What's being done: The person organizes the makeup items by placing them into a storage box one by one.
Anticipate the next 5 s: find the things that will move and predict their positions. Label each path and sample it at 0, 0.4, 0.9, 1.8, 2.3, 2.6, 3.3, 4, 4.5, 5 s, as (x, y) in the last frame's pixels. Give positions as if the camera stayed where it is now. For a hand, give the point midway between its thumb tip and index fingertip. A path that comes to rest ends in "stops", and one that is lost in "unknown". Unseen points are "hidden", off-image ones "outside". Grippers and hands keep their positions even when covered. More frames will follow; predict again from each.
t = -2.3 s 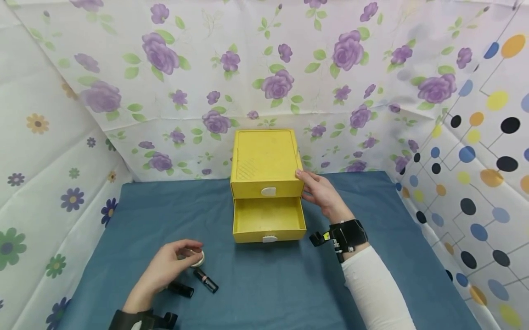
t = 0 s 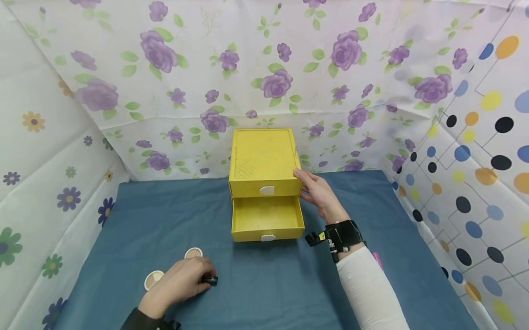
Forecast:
black lipstick with metallic band: (209, 280) (212, 270) (214, 258) (223, 231) (248, 212) (258, 205) (278, 213) (281, 213) (286, 216) (294, 218)
left hand: (213, 280) (218, 271) (220, 256) (228, 227) (252, 210) (261, 204) (280, 210) (283, 214) (287, 212) (286, 209)

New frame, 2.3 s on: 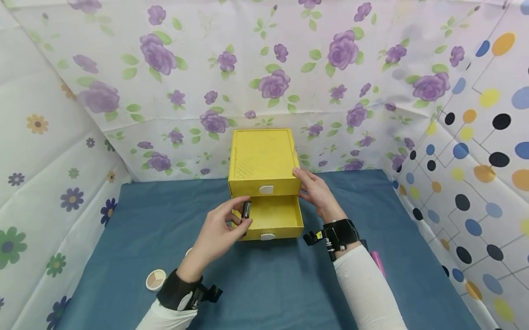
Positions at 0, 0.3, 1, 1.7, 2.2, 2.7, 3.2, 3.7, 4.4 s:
black lipstick with metallic band: (246, 211) (256, 204) (276, 212) (280, 212) (285, 215) (293, 217) stops
left hand: (250, 209) (259, 203) (279, 209) (282, 214) (286, 211) (285, 208) (285, 208) (283, 210) (230, 208)

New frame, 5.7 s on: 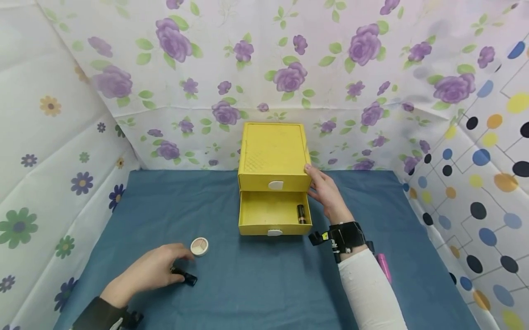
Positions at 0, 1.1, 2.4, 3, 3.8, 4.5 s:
plain black lipstick: (185, 277) (186, 277) (193, 273) (196, 270) (200, 259) (211, 239)
left hand: (190, 268) (188, 275) (195, 273) (199, 270) (202, 257) (217, 235)

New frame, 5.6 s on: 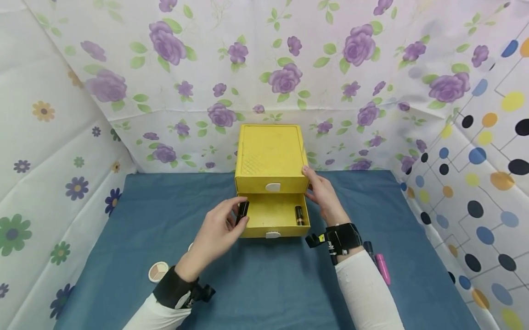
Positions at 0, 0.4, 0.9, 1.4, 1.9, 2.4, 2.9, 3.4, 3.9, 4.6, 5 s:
plain black lipstick: (242, 213) (245, 211) (253, 206) (264, 208) (280, 207) (286, 211) (285, 211) (292, 217) stops
left hand: (246, 209) (250, 205) (256, 202) (267, 206) (283, 205) (287, 210) (287, 209) (289, 206) (287, 204) (281, 216) (283, 202)

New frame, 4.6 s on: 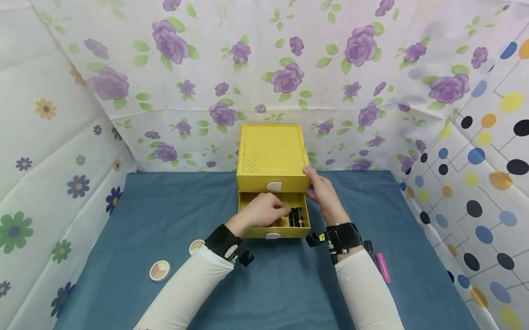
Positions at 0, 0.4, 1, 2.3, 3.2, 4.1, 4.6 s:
left hand: (283, 215) (285, 201) (244, 155) stops
right hand: (301, 170) (302, 169) (302, 169) (302, 173) (378, 234) (378, 261) (379, 260)

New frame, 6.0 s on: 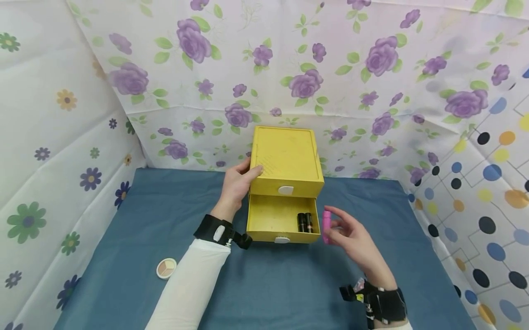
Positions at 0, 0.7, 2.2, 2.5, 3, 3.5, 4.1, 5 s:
pink lip balm tube: (327, 227) (286, 213) (253, 218) stops
right hand: (320, 217) (280, 206) (247, 217) (247, 215) (249, 214) (251, 201) (269, 194) (329, 201)

